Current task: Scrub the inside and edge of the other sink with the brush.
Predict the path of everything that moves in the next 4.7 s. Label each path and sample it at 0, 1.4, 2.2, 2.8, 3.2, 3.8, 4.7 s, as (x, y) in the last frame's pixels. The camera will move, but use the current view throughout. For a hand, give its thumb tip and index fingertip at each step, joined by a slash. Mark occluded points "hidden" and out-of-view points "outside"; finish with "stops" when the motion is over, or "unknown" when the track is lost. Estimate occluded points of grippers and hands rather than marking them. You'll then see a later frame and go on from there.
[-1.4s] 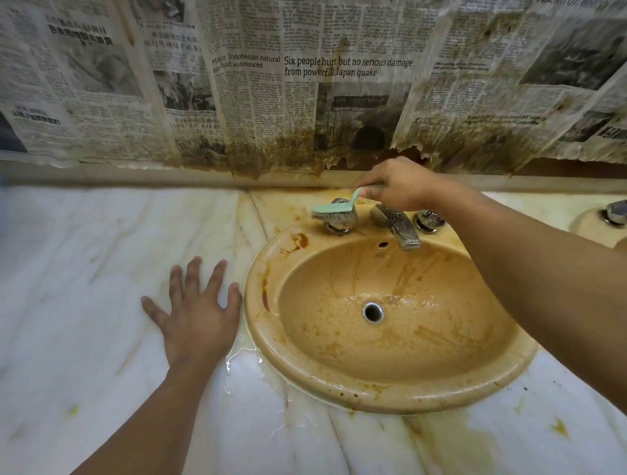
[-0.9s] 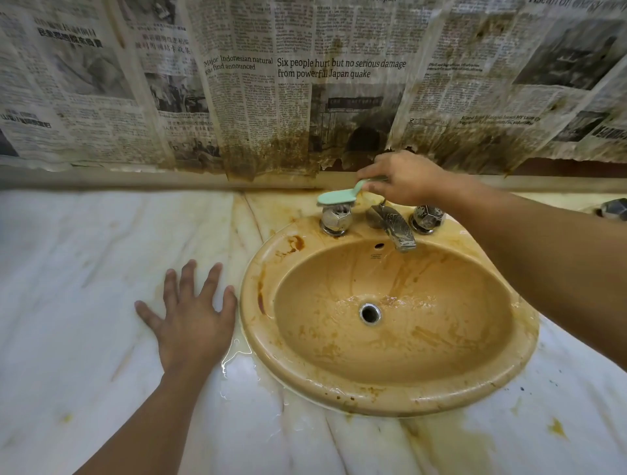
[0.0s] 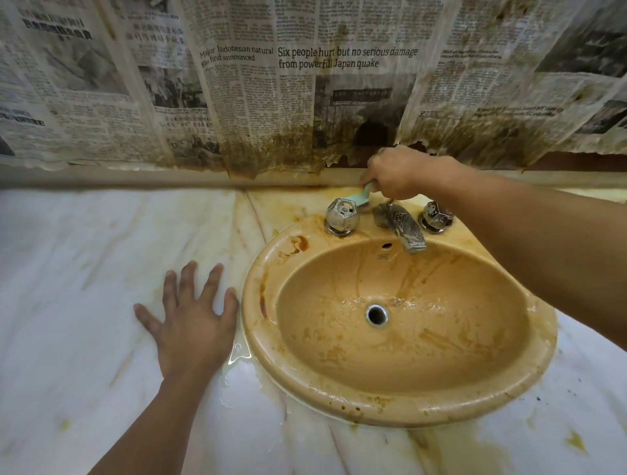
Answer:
mint green scrub brush: (364, 195) (348, 248) (323, 243) (316, 225) (328, 236) (318, 222) (329, 240)
right hand: (373, 183)/(360, 186) (368, 254)/(360, 241) (343, 253)/(339, 240) (333, 234)/(330, 228) (331, 249)/(334, 223) (318, 226)/(325, 212) (333, 242)/(329, 233)

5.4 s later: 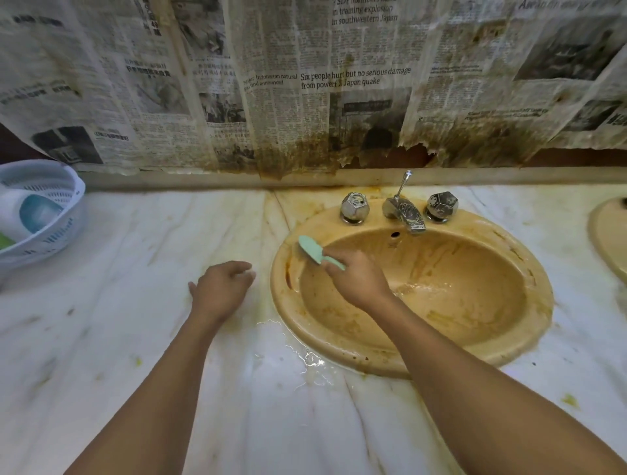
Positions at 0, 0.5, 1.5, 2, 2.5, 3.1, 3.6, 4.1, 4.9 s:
mint green scrub brush: (321, 258) (318, 245) (300, 285) (294, 286) (292, 293) (293, 303) (288, 286) (290, 279) (335, 347)
left hand: (250, 271)/(252, 267) (324, 248)/(315, 261) (298, 290)/(281, 301) (293, 284)/(270, 287) (290, 288)/(268, 290) (285, 304)/(272, 328) (280, 291)/(268, 315) (281, 282)/(269, 306) (328, 352)/(315, 376)
right hand: (328, 260)/(322, 249) (336, 301)/(330, 285) (578, 376)/(575, 351) (575, 377)/(575, 351) (574, 375)/(578, 350) (576, 373)/(579, 345) stops

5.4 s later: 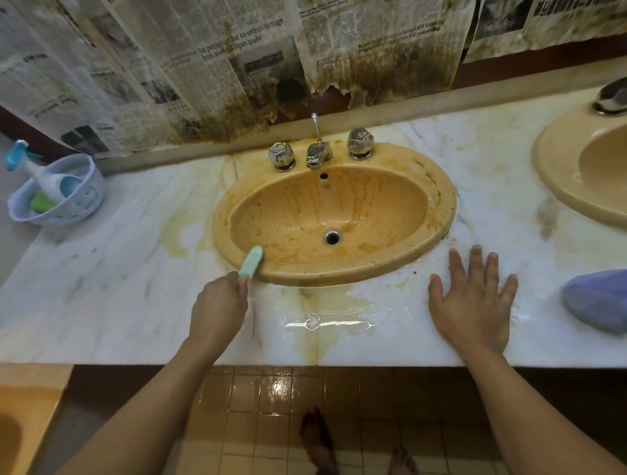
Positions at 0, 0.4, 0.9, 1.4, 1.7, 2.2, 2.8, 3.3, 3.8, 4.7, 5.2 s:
mint green scrub brush: (247, 271) (248, 274) (266, 283) (270, 298) (274, 303) (320, 283) (259, 276) (335, 275) (378, 256) (383, 269) (352, 279)
left hand: (242, 278)/(237, 296) (243, 279)/(241, 290) (263, 291)/(259, 301) (266, 303)/(271, 312) (269, 309)/(269, 321) (320, 288)/(315, 288) (260, 282)/(257, 286) (334, 280)/(329, 282) (379, 274)/(374, 267) (213, 250)/(209, 236) (216, 241)/(210, 236)
right hand: (438, 276)/(462, 250) (440, 276)/(458, 250) (451, 279)/(462, 252) (452, 278)/(462, 250) (452, 279)/(462, 251) (453, 278)/(463, 250) (455, 277)/(465, 251) (454, 277)/(464, 250) (430, 269)/(420, 274) (378, 274)/(387, 285) (353, 287)/(342, 302)

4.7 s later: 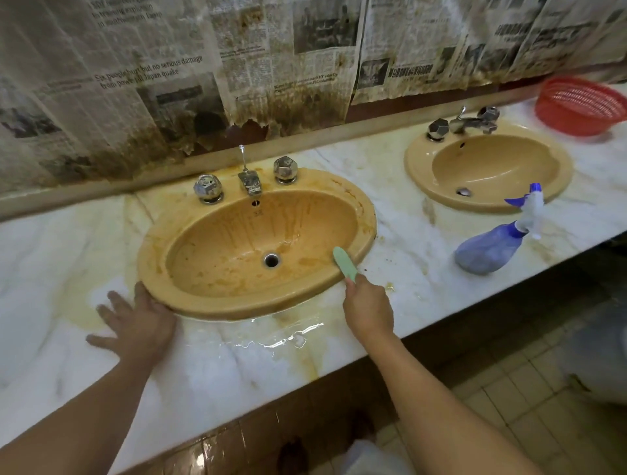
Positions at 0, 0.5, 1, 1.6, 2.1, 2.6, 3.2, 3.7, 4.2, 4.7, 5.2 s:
mint green scrub brush: (351, 272) (327, 288) (362, 262) (369, 262) (372, 258) (364, 225) (365, 211) (356, 204) (331, 195) (350, 191) (342, 184)
left hand: (154, 305)/(140, 291) (161, 293)/(142, 290) (166, 294)/(148, 280) (169, 289)/(157, 273) (169, 288)/(156, 272) (171, 289)/(156, 272) (170, 288)/(155, 270) stops
right hand: (350, 277)/(354, 285) (333, 295)/(325, 312) (363, 276)/(353, 271) (376, 265)/(375, 279) (380, 261)/(379, 277) (372, 226)/(375, 244) (374, 213)/(381, 230) (365, 202)/(372, 213) (340, 196)/(348, 206) (354, 192)/(361, 199) (351, 182)/(357, 191)

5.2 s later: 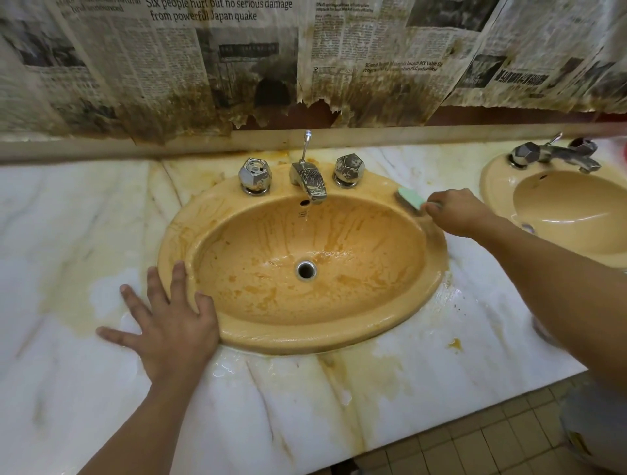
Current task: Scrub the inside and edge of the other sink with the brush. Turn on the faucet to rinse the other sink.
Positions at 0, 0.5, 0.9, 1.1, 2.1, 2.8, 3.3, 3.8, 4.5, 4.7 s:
mint green scrub brush: (419, 204) (417, 196) (399, 186) (386, 174) (376, 181) (493, 288) (505, 282) (505, 275) stops
left hand: (196, 295)/(176, 266) (197, 296)/(177, 267) (195, 295)/(175, 266) (194, 294)/(174, 265) (194, 294)/(175, 264) (206, 302)/(180, 278) (230, 324)/(206, 302) (244, 318)/(207, 302) (296, 255)/(285, 229) (289, 260)/(283, 238)
right hand: (429, 203)/(432, 215) (426, 195)/(426, 206) (403, 185)/(406, 193) (389, 172)/(395, 181) (382, 183)/(387, 189) (506, 317)/(497, 302) (510, 315)/(511, 303) (453, 273)/(458, 247) (344, 174)/(358, 150) (340, 174)/(338, 161)

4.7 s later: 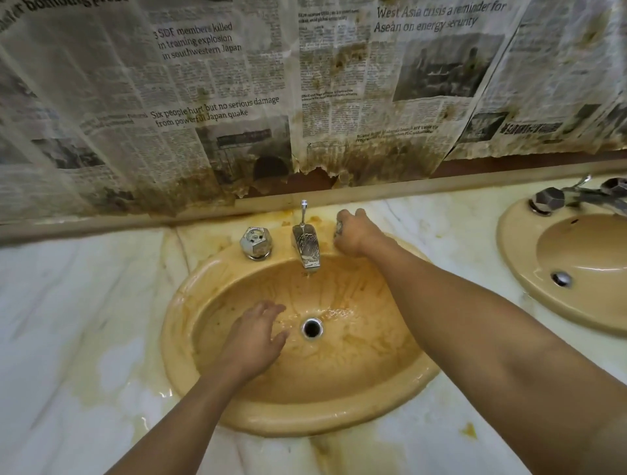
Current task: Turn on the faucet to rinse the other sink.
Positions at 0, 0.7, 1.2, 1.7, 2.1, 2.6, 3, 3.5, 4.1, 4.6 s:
left hand: (287, 328)/(283, 303) (249, 350)/(253, 332) (250, 350)/(256, 330) (252, 344)/(264, 327) (267, 317)/(288, 294) (267, 313)/(287, 286) (272, 321)/(290, 299) (264, 338)/(274, 306) (248, 365)/(258, 337) (240, 333)/(253, 311)
right hand: (340, 236)/(339, 220) (343, 234)/(342, 227) (356, 241)/(344, 248) (321, 286)/(314, 287) (325, 280)/(311, 285) (331, 268)/(308, 273) (321, 276)/(293, 300) (334, 287)/(314, 302) (321, 292)/(299, 307) (280, 294)/(261, 305)

